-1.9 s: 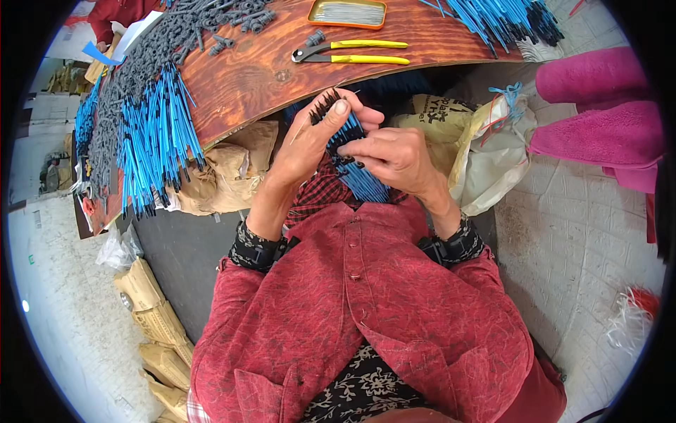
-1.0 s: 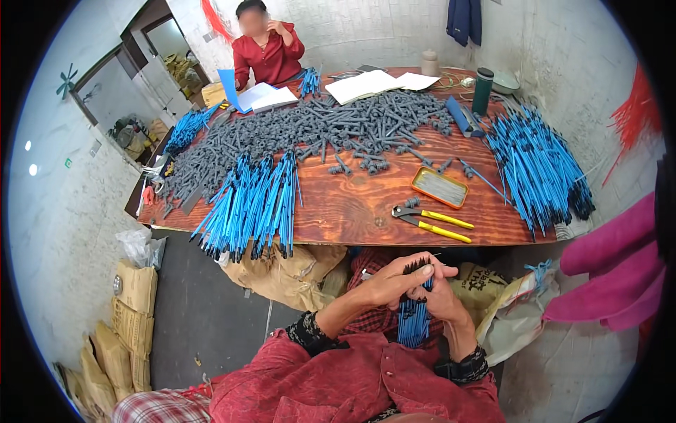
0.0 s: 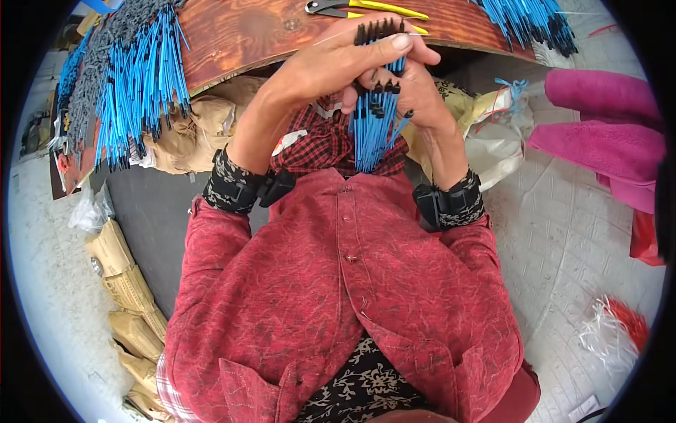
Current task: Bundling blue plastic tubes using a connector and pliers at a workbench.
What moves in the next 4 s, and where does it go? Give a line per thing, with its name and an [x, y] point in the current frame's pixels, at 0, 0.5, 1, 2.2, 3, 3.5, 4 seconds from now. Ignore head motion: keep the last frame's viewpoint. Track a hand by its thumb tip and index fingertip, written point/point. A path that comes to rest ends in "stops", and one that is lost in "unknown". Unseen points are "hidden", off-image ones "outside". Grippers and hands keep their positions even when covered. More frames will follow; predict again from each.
bundle of blue tubes with black tips: [376, 100] [399, 107] [381, 105] [390, 85] [362, 89] [364, 95] [365, 101]
grey plastic connector: hidden hidden hidden outside [307, 47] [324, 40] hidden
left hand: [416, 39]/[424, 57] [388, 116]/[404, 50] [384, 137]/[390, 107] outside [295, 53]/[309, 34] [359, 49]/[357, 17] [374, 45]/[375, 45]
right hand: [361, 74]/[352, 73] [392, 80]/[377, 82] [365, 72]/[359, 86] [379, 64]/[374, 62] [339, 54]/[328, 64] [343, 63]/[338, 77] [346, 71]/[334, 81]

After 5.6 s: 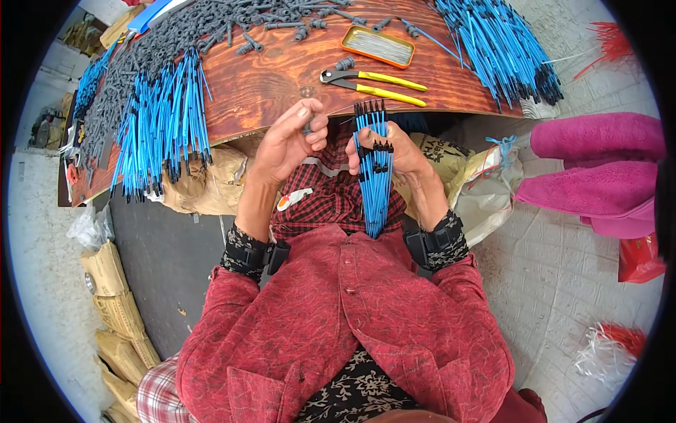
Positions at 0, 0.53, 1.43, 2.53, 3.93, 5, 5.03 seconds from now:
grey plastic connector: [308, 125] [313, 108] [314, 113] [326, 112] [334, 110] stops
left hand: [303, 112]/[320, 107] [334, 106]/[333, 106] [332, 112]/[334, 113] [314, 113]/[329, 93] [322, 114]/[334, 99] stops

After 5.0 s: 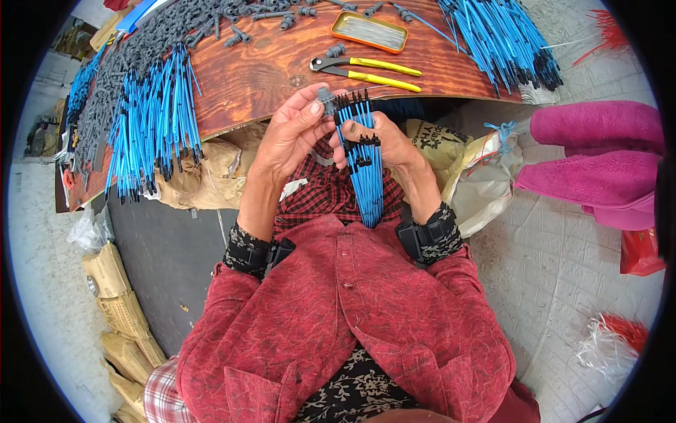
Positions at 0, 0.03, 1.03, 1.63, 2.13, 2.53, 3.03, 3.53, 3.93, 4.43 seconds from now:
bundle of blue tubes with black tips: [361, 158] [361, 158] [361, 158] [361, 158] [364, 156] [362, 157] [361, 157] [361, 160] [359, 158] [301, 150]
grey plastic connector: [326, 102] [327, 101] [325, 101] [326, 98] [330, 99] [328, 101] [325, 100] [325, 106] [323, 102] [257, 92]
left hand: [318, 103]/[327, 84] [318, 103]/[327, 85] [335, 113]/[327, 82] [339, 111]/[334, 84] [318, 105]/[330, 86] [317, 101]/[330, 87] [338, 118]/[333, 86] [334, 120]/[336, 89] [329, 117]/[330, 86] [264, 107]/[262, 69]
right hand: [345, 122]/[336, 141] [345, 123]/[335, 141] [339, 131]/[334, 137] [339, 133]/[336, 138] [343, 130]/[331, 128] [342, 134]/[332, 134] [338, 134]/[335, 139] [340, 140]/[335, 143] [339, 133]/[330, 141] [275, 123]/[269, 134]

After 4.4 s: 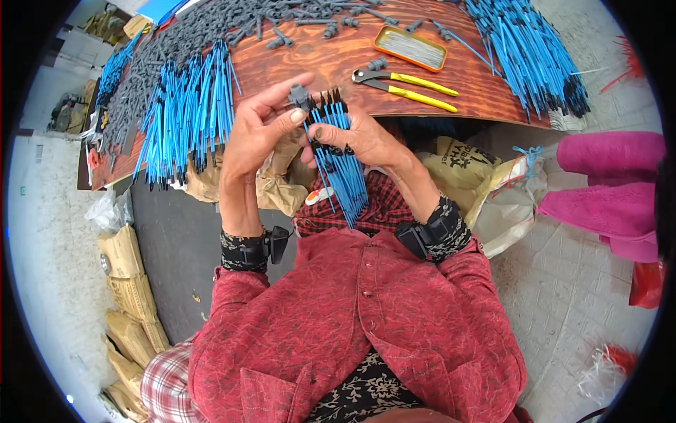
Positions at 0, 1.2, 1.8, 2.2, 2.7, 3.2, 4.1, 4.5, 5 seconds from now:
bundle of blue tubes with black tips: [338, 159] [331, 173] [335, 172] [333, 173] [335, 177] [334, 173] stops
grey plastic connector: [300, 98] [300, 125] [309, 119] [303, 121] [307, 135] [304, 127] [304, 123] [308, 123] [306, 129]
left hand: [306, 114]/[306, 77] [301, 140]/[308, 111] [308, 135]/[319, 110] [306, 136]/[313, 108] [306, 152]/[316, 125] [306, 141]/[312, 116] [305, 138]/[311, 113] [308, 140]/[314, 113] [307, 147]/[314, 119]
right hand: [316, 131]/[308, 140] [308, 155]/[302, 160] [313, 158]/[320, 155] [309, 157]/[316, 151] [312, 170]/[317, 168] [311, 159]/[319, 157] [312, 145]/[313, 139] [309, 151]/[316, 142] [310, 157]/[310, 143]

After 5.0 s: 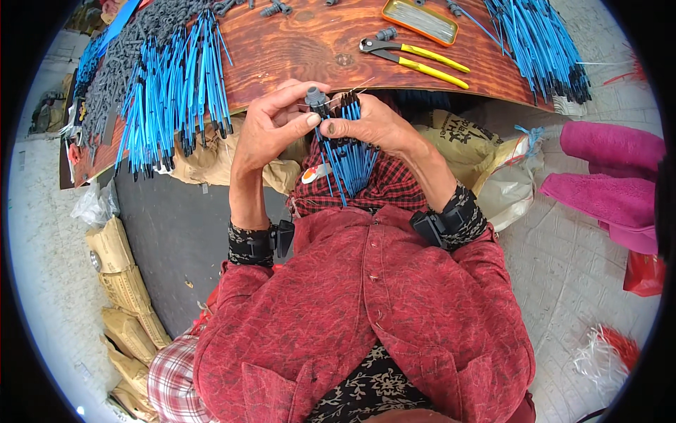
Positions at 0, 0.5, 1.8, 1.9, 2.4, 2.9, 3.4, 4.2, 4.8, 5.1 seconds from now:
right hand: [321, 132]/[317, 117] [321, 140]/[330, 114] [329, 123]/[334, 124] [329, 123]/[339, 126] [328, 127]/[346, 131] [328, 126]/[334, 128] [326, 125]/[341, 127] [325, 128]/[339, 129] [329, 125]/[337, 127] [328, 117]/[344, 122]

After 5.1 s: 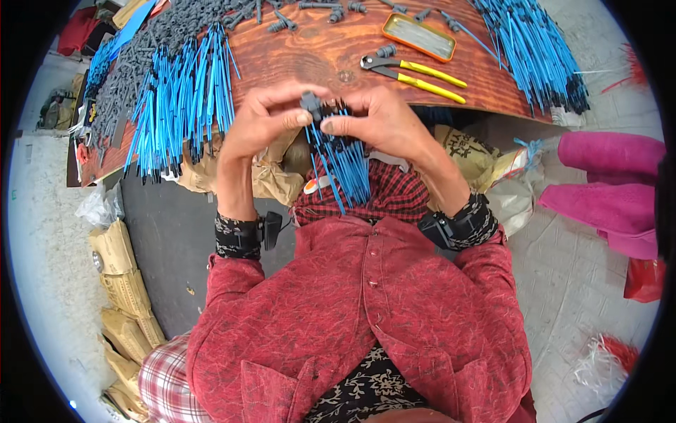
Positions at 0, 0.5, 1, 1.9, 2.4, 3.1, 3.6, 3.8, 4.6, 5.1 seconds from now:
bundle of blue tubes with black tips: [339, 154] [340, 156] [331, 160] [321, 132] [322, 118] [314, 134] [316, 132] [317, 132] [317, 142] [318, 140]
grey plastic connector: [312, 106] [310, 108] [304, 119] [286, 77] [302, 68] [289, 90] [293, 86] [294, 87] [300, 100] [299, 97]
left hand: [314, 122]/[324, 95] [312, 122]/[319, 96] [300, 133]/[306, 103] [284, 94]/[297, 58] [291, 83]/[300, 56] [285, 105]/[292, 79] [290, 99]/[295, 73] [291, 99]/[296, 73] [293, 115]/[304, 90] [294, 114]/[308, 91]
right hand: [329, 130]/[344, 134] [327, 131]/[335, 135] [320, 135]/[324, 136] [313, 96]/[319, 103] [319, 92]/[318, 89] [308, 111]/[314, 108] [308, 110]/[318, 104] [309, 111]/[315, 106] [317, 121]/[317, 119] [314, 123]/[314, 117]

